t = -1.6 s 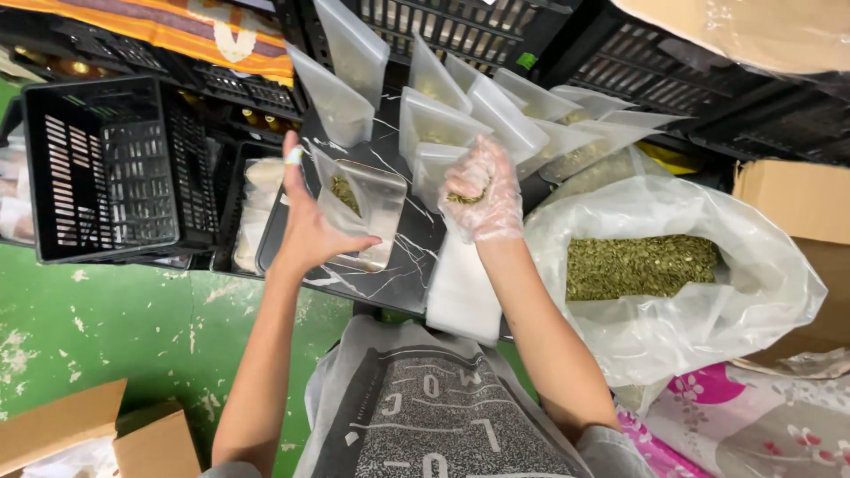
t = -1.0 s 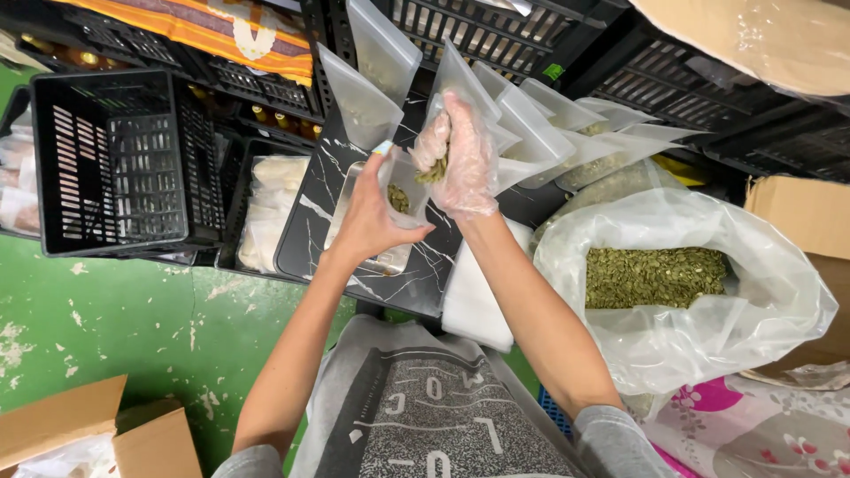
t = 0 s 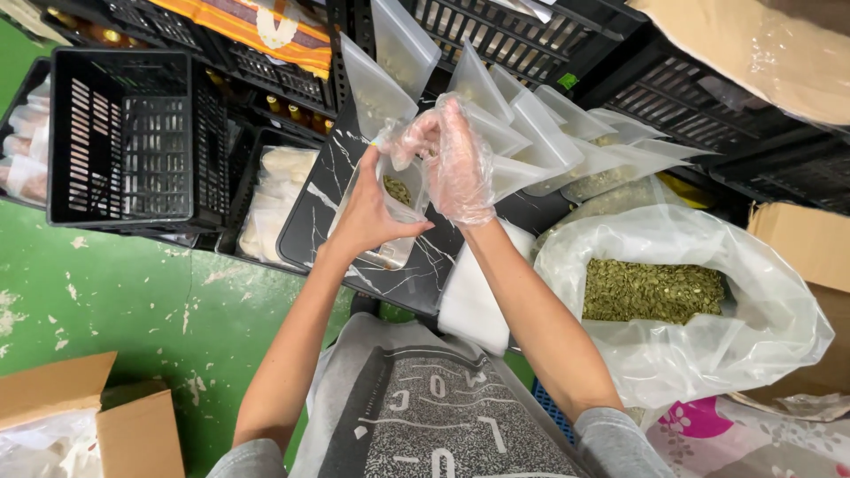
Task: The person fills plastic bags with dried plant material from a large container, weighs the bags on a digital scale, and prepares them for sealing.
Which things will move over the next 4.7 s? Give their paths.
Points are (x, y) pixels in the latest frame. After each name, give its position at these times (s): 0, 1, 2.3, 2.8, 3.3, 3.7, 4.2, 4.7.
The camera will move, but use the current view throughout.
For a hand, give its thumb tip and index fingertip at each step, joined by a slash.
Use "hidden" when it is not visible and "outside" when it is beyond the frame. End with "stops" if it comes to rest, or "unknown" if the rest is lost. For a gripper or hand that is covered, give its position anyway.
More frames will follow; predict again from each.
handful of green seeds: hidden hidden hidden (626, 290) (625, 296) (629, 294) (632, 270) (523, 178)
left hand: (430, 231)/(380, 142) (287, 192)/(311, 209) (567, 276)/(556, 291) (553, 274)/(541, 285) (534, 274)/(529, 282) (524, 283)/(526, 270) (518, 283)/(519, 268) (435, 247)/(380, 188)
right hand: (446, 96)/(414, 136) (495, 112)/(475, 131) (584, 269)/(570, 279) (659, 283)/(656, 274) (663, 273)/(651, 295) (671, 272)/(658, 293) (677, 231)/(668, 267) (551, 118)/(559, 152)

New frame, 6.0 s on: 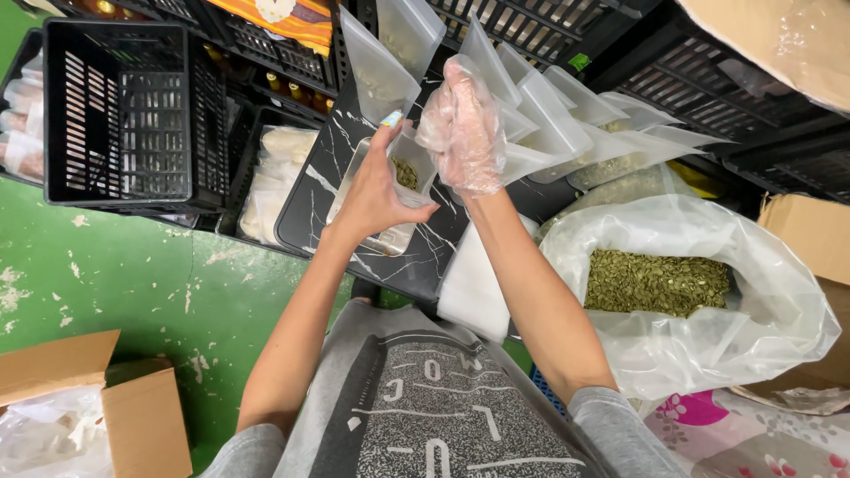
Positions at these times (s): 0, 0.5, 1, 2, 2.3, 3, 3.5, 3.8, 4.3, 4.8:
handful of green seeds: hidden hidden hidden hidden hidden (655, 277) (657, 282) (638, 283) (644, 283) (641, 265)
left hand: (434, 208)/(397, 122) (425, 224)/(372, 121) (299, 164)/(304, 160) (437, 205)/(437, 210) (537, 236)/(528, 245) (546, 239)/(536, 251) (564, 244)/(553, 255) (576, 263)/(570, 275) (565, 255)/(560, 268) (547, 249)/(540, 263)
right hand: (452, 65)/(458, 114) (467, 62)/(476, 93) (473, 61)/(486, 111) (593, 118)/(586, 168) (707, 228)/(694, 266) (678, 267)/(672, 260) (695, 277)/(684, 269) (658, 275)/(659, 268) (656, 272)/(667, 262) (668, 249)/(665, 244)

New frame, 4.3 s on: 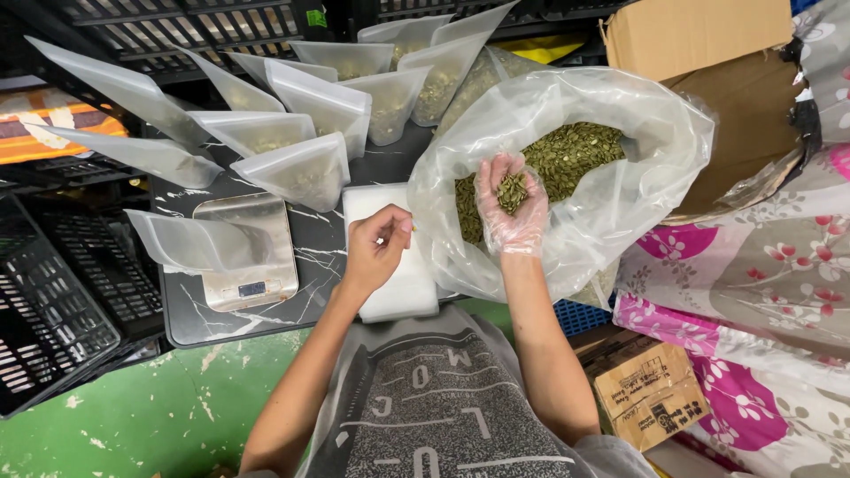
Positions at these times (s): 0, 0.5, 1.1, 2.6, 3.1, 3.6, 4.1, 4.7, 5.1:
translucent stand-up zip pouch: (194, 244) (194, 244) (194, 244) (194, 244) (194, 244) (199, 246) (216, 242) (208, 252) (200, 243)
handful of green seeds: (513, 191) (492, 180) (331, 165) (219, 215) hidden hidden hidden hidden hidden
left hand: (407, 220)/(410, 234) (383, 227)/(387, 242) (282, 283)/(298, 289) (136, 308)/(176, 299) (130, 301)/(166, 293) (258, 267)/(120, 224) (264, 257)/(146, 223) (253, 265)/(129, 221) (229, 282)/(98, 246)
right hand: (519, 175)/(518, 162) (506, 151)/(499, 149) (325, 123)/(306, 129) (202, 170)/(180, 190) (133, 154)/(160, 207) (122, 188)/(109, 187) (116, 165)/(124, 216) (102, 221)/(119, 257) (227, 139)/(225, 163)

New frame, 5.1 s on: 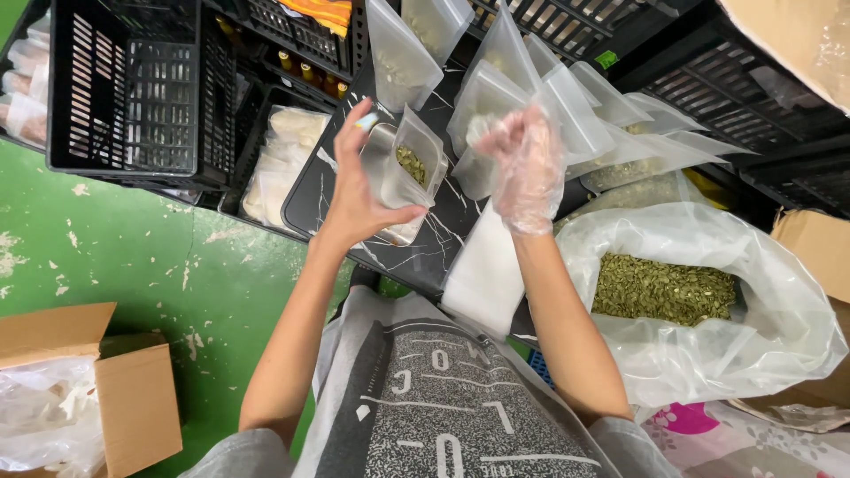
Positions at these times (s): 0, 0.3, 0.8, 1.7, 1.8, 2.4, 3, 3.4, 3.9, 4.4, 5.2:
handful of green seeds: hidden hidden hidden hidden hidden hidden hidden (621, 286) (645, 291) (636, 293) hidden
left hand: (431, 211)/(370, 114) (387, 198)/(355, 157) (383, 207)/(351, 170) (368, 209)/(337, 179) (368, 209)/(338, 179) (536, 264)/(541, 253) (580, 290)/(582, 284) (575, 278)/(576, 276) (556, 268)/(558, 267) (539, 263)/(540, 266) (440, 237)/(438, 238)
right hand: (525, 107)/(503, 121) (449, 183)/(447, 176) (442, 174)/(442, 174) (455, 173)/(453, 173) (456, 174)/(454, 174) (652, 243)/(635, 251) (565, 275)/(562, 267) (630, 265)/(629, 271) (662, 271)/(660, 279) (685, 276)/(670, 289) (551, 70)/(540, 126)

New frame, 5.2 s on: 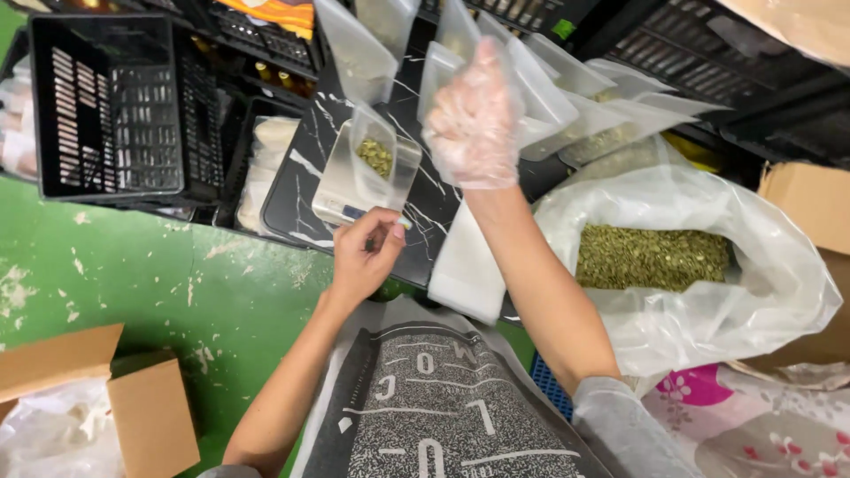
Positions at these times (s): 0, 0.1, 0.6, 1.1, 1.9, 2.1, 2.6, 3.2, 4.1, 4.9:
left hand: (401, 225)/(400, 226) (376, 218)/(376, 223) (332, 200)/(337, 212) (318, 197)/(326, 207) (317, 201)/(328, 205) (315, 204)/(326, 207) (330, 199)/(344, 214) (338, 205)/(349, 225) (501, 255)/(498, 266) (510, 266)/(509, 277)
right hand: (490, 44)/(486, 102) (448, 37)/(444, 88) (382, 33)/(377, 91) (377, 40)/(378, 91) (421, 27)/(400, 82) (477, 30)/(471, 83) (530, 113)/(519, 151) (493, 189)/(496, 188) (582, 242)/(581, 253) (614, 237)/(613, 243)

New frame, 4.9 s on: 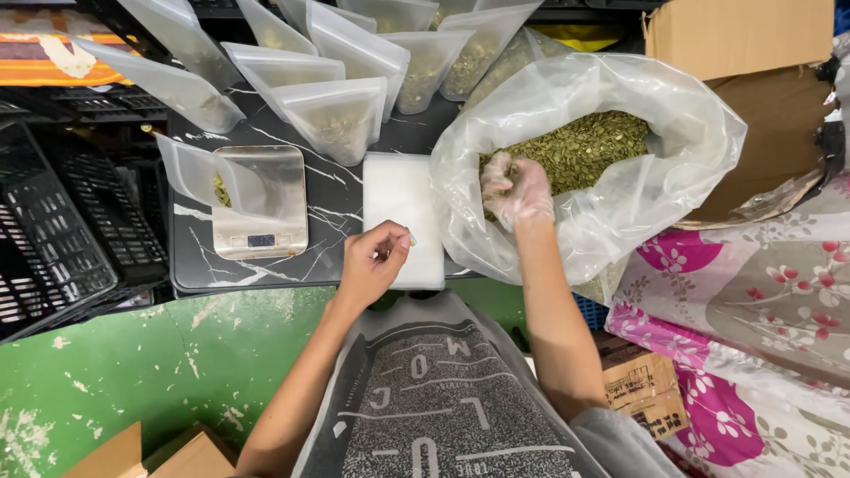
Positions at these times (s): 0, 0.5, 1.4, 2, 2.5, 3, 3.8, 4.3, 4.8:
left hand: (405, 237)/(408, 247) (399, 238)/(401, 248) (318, 251)/(324, 261) (195, 269)/(206, 274) (190, 269)/(200, 270) (180, 269)/(195, 272) (196, 263)/(216, 274) (369, 215)/(375, 229) (420, 198)/(423, 216)
right hand: (509, 161)/(508, 168) (530, 164)/(529, 159) (313, 68)/(336, 104) (101, 77)/(165, 134) (101, 68)/(172, 108) (85, 79)/(132, 144) (189, 36)/(206, 88) (529, 127)/(525, 139) (467, 181)/(470, 187)

